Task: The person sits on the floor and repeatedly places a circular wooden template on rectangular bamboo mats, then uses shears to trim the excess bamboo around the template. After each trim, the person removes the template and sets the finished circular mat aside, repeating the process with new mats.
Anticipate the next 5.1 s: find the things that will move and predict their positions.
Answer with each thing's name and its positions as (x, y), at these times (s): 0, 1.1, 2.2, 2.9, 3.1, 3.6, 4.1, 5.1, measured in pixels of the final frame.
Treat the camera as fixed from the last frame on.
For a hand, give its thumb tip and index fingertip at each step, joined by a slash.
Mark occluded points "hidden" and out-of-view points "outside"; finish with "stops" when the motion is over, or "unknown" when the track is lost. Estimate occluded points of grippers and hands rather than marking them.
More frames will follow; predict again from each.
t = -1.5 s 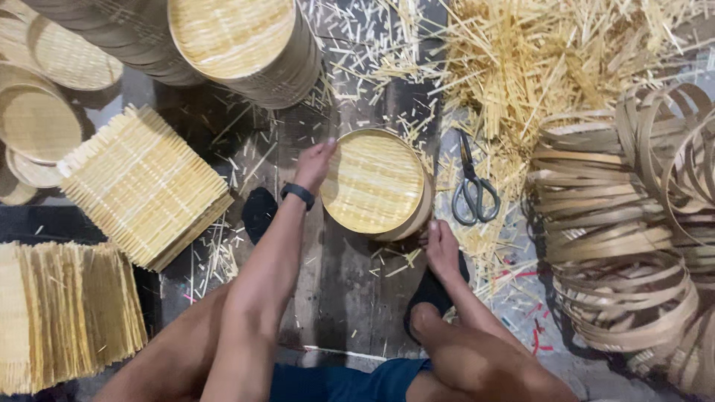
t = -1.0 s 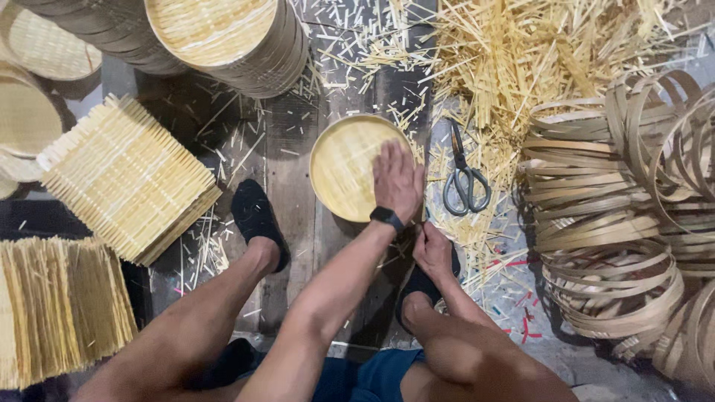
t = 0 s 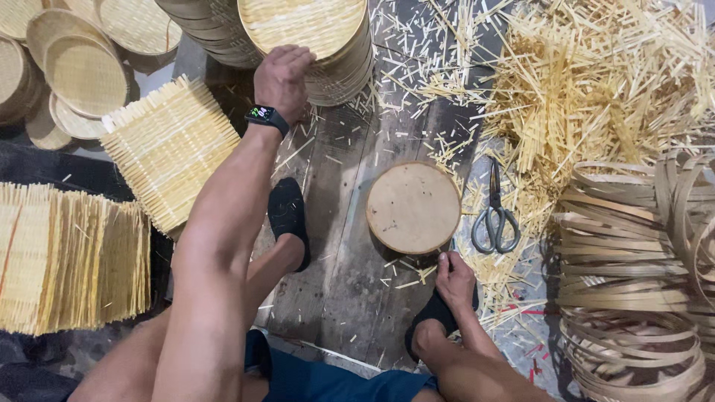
round woven bamboo tray: (303, 9) (311, 25) stops
woven bamboo mat: (170, 151) (177, 148) (426, 202) (407, 197) (403, 197) (424, 206) stops
thin bamboo hoop: hidden hidden hidden hidden hidden hidden (466, 232) (421, 205)
left hand: (296, 63)/(312, 53) (264, 160)/(239, 118) (425, 258)/(430, 237) (363, 195)/(357, 187) (366, 193)/(350, 178) (406, 165)/(412, 162) (404, 175)/(414, 185) (374, 192)/(372, 185)
right hand: (443, 254)/(444, 257) (443, 255)/(444, 257) (457, 226)/(461, 219) (471, 213)/(487, 204) (621, 237)/(642, 238) (575, 280)/(577, 279) (557, 197)/(539, 232) (470, 211)/(476, 205)

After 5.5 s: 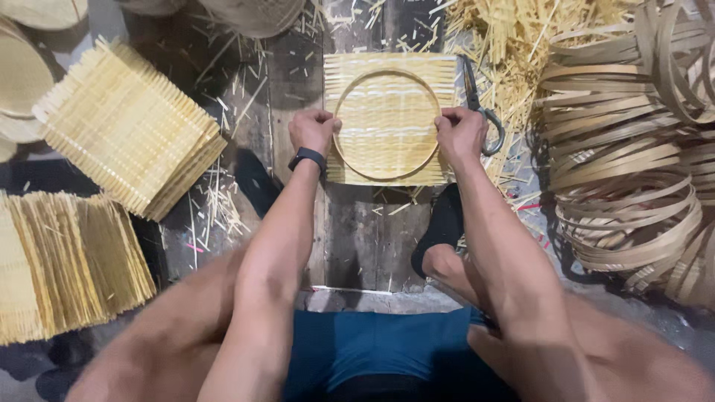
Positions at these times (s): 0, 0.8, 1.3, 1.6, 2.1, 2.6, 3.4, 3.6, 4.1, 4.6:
woven bamboo mat: (389, 118) (389, 118) (389, 118) (410, 120) (415, 118) (413, 113) (384, 132) (383, 137) stops
thin bamboo hoop: (387, 124) (386, 128) (392, 134) (405, 127) (403, 129) (404, 126) (383, 136) stops
left hand: (336, 122)/(330, 117) (334, 125)/(328, 119) (349, 100)/(345, 91) (385, 75)/(384, 72) (387, 77)/(385, 72) (384, 72)/(384, 70) (376, 76)/(365, 89) (377, 82)/(375, 86) (341, 104)/(338, 106) (344, 109)/(343, 111)
right hand: (440, 117)/(443, 114) (439, 121)/(442, 118) (395, 154)/(417, 118) (371, 189)/(371, 149) (370, 187)/(369, 146) (368, 178)/(374, 142) (412, 80)/(412, 93) (411, 77)/(411, 97) (350, 86)/(369, 86) (359, 84)/(375, 82)

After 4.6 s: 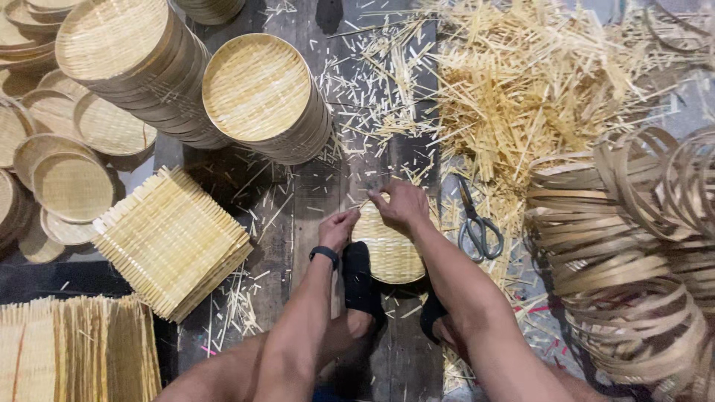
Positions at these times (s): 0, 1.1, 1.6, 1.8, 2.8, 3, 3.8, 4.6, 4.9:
round wooden template with handle: hidden (398, 232) (394, 242) (393, 240) (396, 239) (394, 237) (396, 242) stops
dark metal shears: (475, 222) (475, 222) (475, 222) (475, 222) (459, 225) (463, 239) (447, 240) (445, 233) (450, 233)
left hand: (357, 211)/(356, 212) (384, 266)/(390, 258) (335, 256)/(338, 249) (337, 255)/(341, 249) (423, 258)/(405, 221) (411, 254)/(381, 217) (414, 262)/(385, 219) (398, 279)/(403, 226) (411, 264)/(381, 217)
right hand: (370, 195)/(382, 193) (482, 253)/(483, 250) (377, 270)/(378, 223) (376, 260)/(377, 223) (459, 255)/(470, 241) (466, 264)/(468, 257) (449, 251)/(468, 239) (448, 249)/(468, 233) (459, 240)/(470, 233)

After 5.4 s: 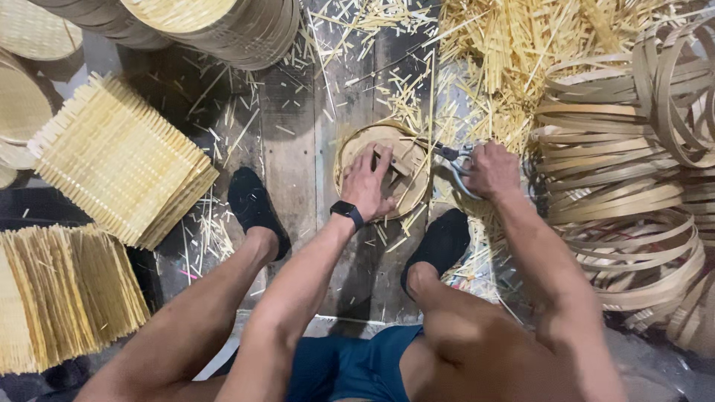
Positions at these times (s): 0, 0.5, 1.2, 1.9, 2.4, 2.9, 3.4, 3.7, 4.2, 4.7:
round wooden template with handle: (383, 172) (383, 175) (382, 176) (383, 177) (380, 174) (381, 178) (379, 179) (380, 181) (386, 187) (390, 187)
woven bamboo mat: (383, 172) (383, 175) (378, 174) (382, 175) (380, 172) (381, 178) (379, 179) (380, 181) (386, 187) (390, 187)
dark metal shears: (450, 156) (443, 153) (444, 157) (436, 149) (436, 154) (443, 155) (444, 156) (432, 150) (492, 140) (498, 135)
left hand: (390, 202)/(389, 146) (375, 210)/(401, 155) (397, 202)/(391, 163) (385, 210)/(401, 174) (405, 187)/(368, 141) (388, 216)/(395, 152) (370, 217)/(402, 168) (363, 215)/(407, 175) (385, 175)/(383, 133) (397, 138)/(392, 137)
right hand: (462, 166)/(482, 160) (448, 165)/(474, 153) (463, 169)/(476, 160) (446, 165)/(466, 148) (455, 161)/(461, 146) (463, 173)/(475, 151) (461, 171)/(478, 154) (451, 160)/(458, 146) (472, 160)/(502, 151) (429, 172)/(434, 171)

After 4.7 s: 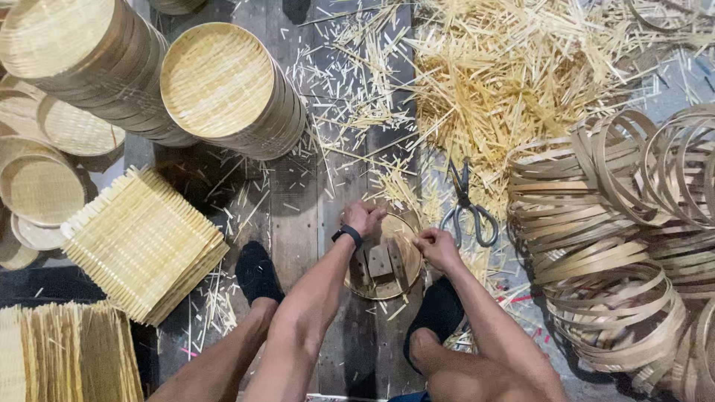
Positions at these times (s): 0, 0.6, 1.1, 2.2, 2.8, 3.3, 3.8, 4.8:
round wooden template with handle: (381, 256) (379, 255) (376, 254) (377, 230) (388, 222) (389, 230) (386, 238) (452, 237)
woven bamboo mat: (381, 256) (379, 256) (376, 255) (377, 231) (381, 221) (384, 223) (381, 231) (361, 213)
left hand: (384, 212)/(380, 212) (367, 205)/(365, 203) (342, 232)/(336, 232) (364, 264)/(364, 262) (373, 246)/(361, 221) (376, 224)/(376, 211) (359, 215)/(360, 212) (337, 260)/(347, 247)
right hand: (415, 240)/(419, 239) (414, 242)/(422, 245) (413, 250)/(417, 254) (406, 254)/(404, 253) (389, 244)/(414, 213) (392, 252)/(413, 219) (382, 260)/(413, 225) (466, 258)/(471, 231)

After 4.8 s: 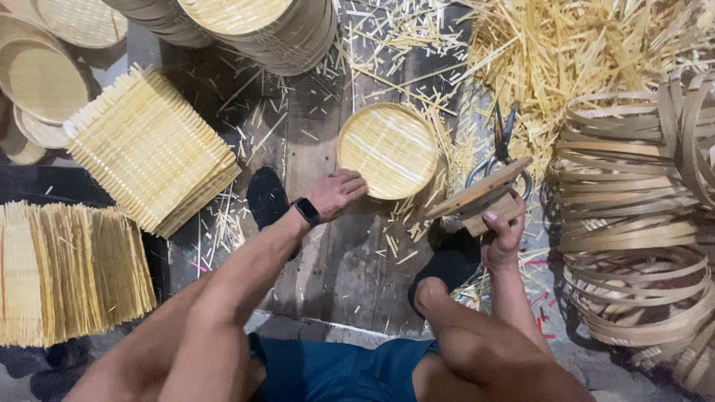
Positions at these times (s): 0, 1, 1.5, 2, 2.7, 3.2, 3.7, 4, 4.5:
round wooden template with handle: (481, 192) (453, 193) (393, 170) (396, 170) hidden hidden hidden hidden hidden
woven bamboo mat: (388, 151) outside stops
woven bamboo mat: (150, 148) (150, 148) (150, 148) (142, 142) (401, 168) (395, 169) (384, 163) stops
left hand: (353, 198)/(366, 186) (361, 128)/(347, 110) (293, 167)/(285, 141) (186, 168)/(178, 162) (401, 240)/(409, 225) (343, 178)/(337, 172) (338, 169)/(319, 153) (316, 166)/(300, 151) (304, 162)/(290, 150)
right hand: (495, 217)/(506, 188) (476, 214)/(466, 182) (429, 190)/(425, 189) (444, 207)/(437, 211) (438, 186)/(443, 173) (437, 180)/(454, 167) outside outside outside

